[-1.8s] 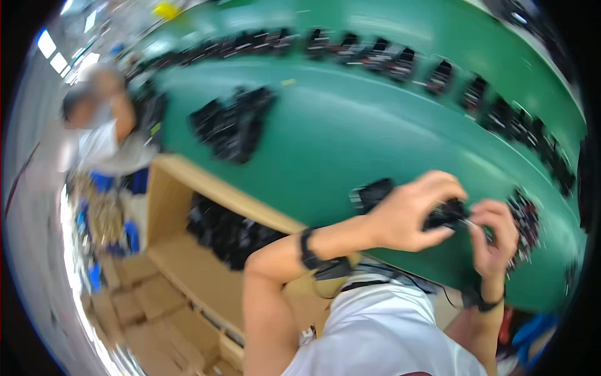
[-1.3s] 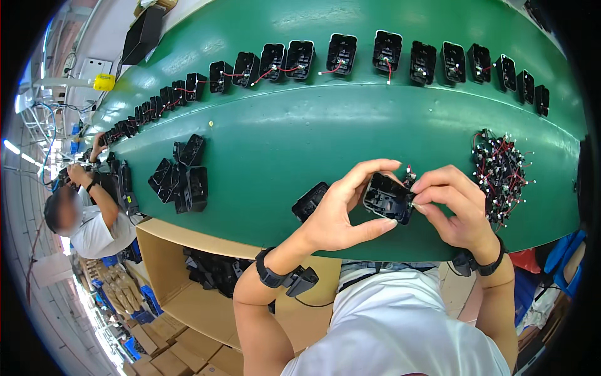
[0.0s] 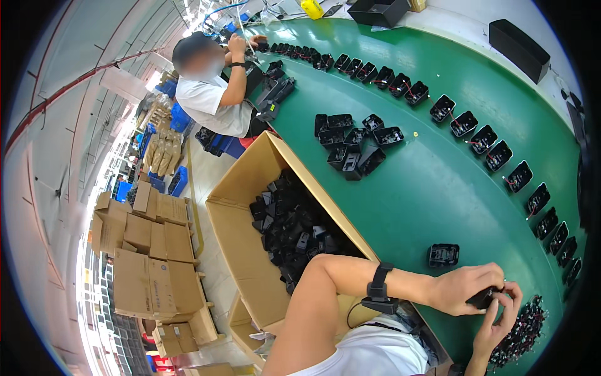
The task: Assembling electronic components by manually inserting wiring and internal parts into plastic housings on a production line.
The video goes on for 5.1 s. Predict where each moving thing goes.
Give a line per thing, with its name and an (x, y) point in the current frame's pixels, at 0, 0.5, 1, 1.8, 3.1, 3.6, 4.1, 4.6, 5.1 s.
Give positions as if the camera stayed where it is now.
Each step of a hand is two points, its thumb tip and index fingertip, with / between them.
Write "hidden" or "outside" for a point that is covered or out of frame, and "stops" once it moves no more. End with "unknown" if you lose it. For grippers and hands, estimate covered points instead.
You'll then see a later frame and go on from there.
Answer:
black plastic housing: (443, 255) (443, 255) (443, 255) (443, 255) (443, 250) (492, 236) (493, 245) (492, 259) (496, 256)
left hand: (483, 309)/(499, 286) (483, 314)/(504, 272) (483, 316)/(499, 282) (486, 312)/(501, 284) (424, 261)/(458, 237) (480, 249)/(499, 221) (484, 258)/(504, 228) (480, 266)/(506, 244) (482, 265)/(509, 242)
right hand: (494, 303)/(497, 298) (471, 324)/(485, 311) (466, 330)/(483, 317) (464, 335)/(474, 326) unknown

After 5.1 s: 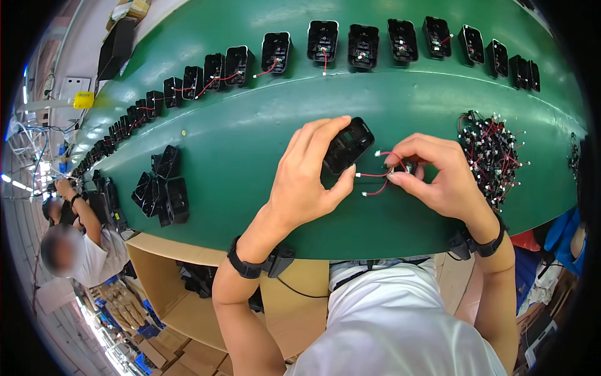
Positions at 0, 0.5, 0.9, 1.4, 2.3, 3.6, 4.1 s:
black plastic housing: (347, 146) (359, 156) (375, 170) (366, 176) (392, 160) (373, 198) (372, 198)
small circuit board with red wires: (393, 172) (406, 161) (406, 160) (388, 195) hidden (376, 212) hidden
left hand: (345, 167)/(346, 120) (354, 175)/(356, 127) (367, 196)/(364, 141) (367, 188)/(377, 150) (384, 164)/(400, 144) (366, 208)/(379, 158) (380, 197)/(370, 146)
right hand: (395, 174)/(394, 158) (410, 163)/(402, 150) (412, 161)/(410, 151) (396, 191)/(401, 185) (412, 163)/(423, 159) (390, 218)/(387, 205) (385, 240)/(385, 209)

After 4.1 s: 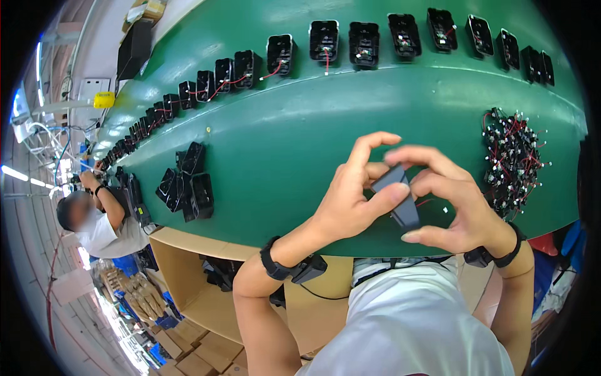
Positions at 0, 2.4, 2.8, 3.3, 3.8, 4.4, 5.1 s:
black plastic housing: (398, 196) hidden hidden hidden hidden (553, 76) (553, 76)
black plastic housing: hidden hidden (304, 237) (304, 237) (304, 237) (341, 239) (379, 193)
black plastic housing: hidden hidden hidden (288, 218) (288, 218) (317, 220) (367, 168)
black plastic housing: hidden (243, 157) (263, 139) stops
black plastic housing: hidden (217, 150) (254, 173) stops
black plastic housing: hidden (164, 198) (168, 192) (220, 179) (233, 166) stops
black plastic housing: hidden hidden (227, 215) (221, 230) stops
small circuit board with red wires: (429, 160) (429, 160) (429, 160) (435, 174) (439, 188) (429, 187) (430, 190)
left hand: (406, 196)/(397, 144) (242, 187)/(218, 151) (184, 183)/(168, 174) (270, 201)/(228, 159) (290, 236)/(265, 219) (333, 253)/(332, 227) (371, 210)/(371, 175)
right hand: (410, 239)/(411, 208) (541, 130)/(535, 85) (455, 230)/(455, 187) (432, 193)/(426, 160) (437, 192)/(433, 176) (430, 195)/(428, 182) (437, 200)/(440, 184)

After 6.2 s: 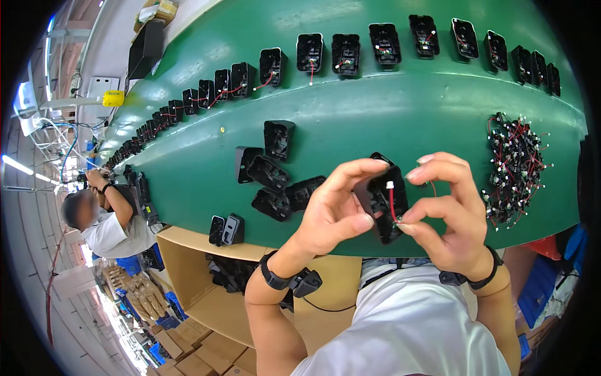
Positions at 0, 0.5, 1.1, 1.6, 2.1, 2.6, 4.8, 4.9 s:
black plastic housing: (386, 203) (384, 207) (419, 192) (521, 175) (561, 88) (555, 83) stops
black plastic housing: (380, 159) (380, 159) (380, 159) (380, 159) (375, 170) (371, 177) (403, 204) (402, 205)
small circuit board with red wires: (423, 180) (423, 180) (423, 180) (423, 180) (423, 180) (423, 180) (415, 217) (415, 217)
left hand: (369, 225)/(379, 162) (372, 225)/(381, 165) (379, 230)/(364, 191) (381, 201)/(378, 164) (372, 194)/(375, 165) (363, 191)/(364, 157) (390, 218)/(388, 158) (391, 219)/(389, 161)
right hand: (402, 226)/(413, 214) (395, 223)/(402, 213) (450, 216)/(408, 193) (520, 211)/(525, 169) (559, 101)/(564, 95) unknown

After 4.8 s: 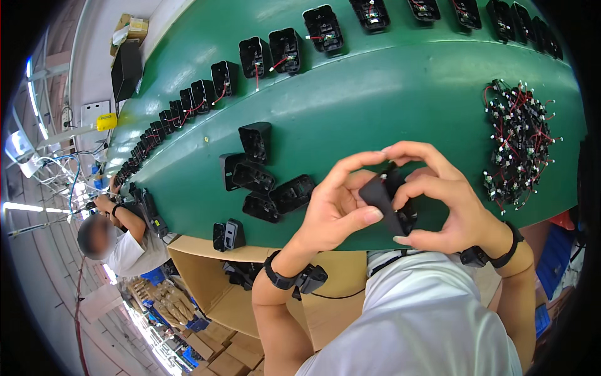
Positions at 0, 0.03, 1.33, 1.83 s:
left hand: (377, 215)/(372, 147) (379, 215)/(374, 149) (356, 186)/(355, 163) (358, 187)/(355, 163)

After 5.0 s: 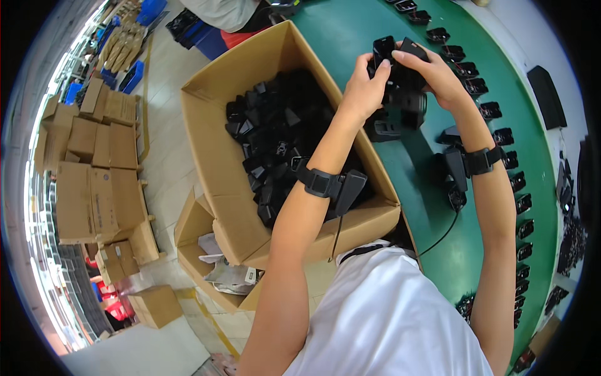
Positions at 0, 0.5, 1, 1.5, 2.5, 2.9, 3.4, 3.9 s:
bunch of black plastic housings: (401, 83) (405, 102) stops
bunch of black plastic housings: hidden hidden hidden (314, 182) (317, 177) (287, 161) (320, 63) (360, 79)
left hand: (387, 59)/(380, 60) (375, 80)/(361, 59) (276, 163)/(258, 169) (287, 170)/(272, 181) (291, 157)/(303, 175) (274, 138)/(289, 146) (311, 26)/(323, 34) (357, 51)/(350, 45)
right hand: (398, 54)/(397, 55) (419, 89)/(421, 66) (304, 145)/(322, 134) (317, 155)/(337, 146) (300, 152)/(310, 168) (277, 132)/(284, 141) (335, 26)/(332, 30) (392, 61)/(400, 56)

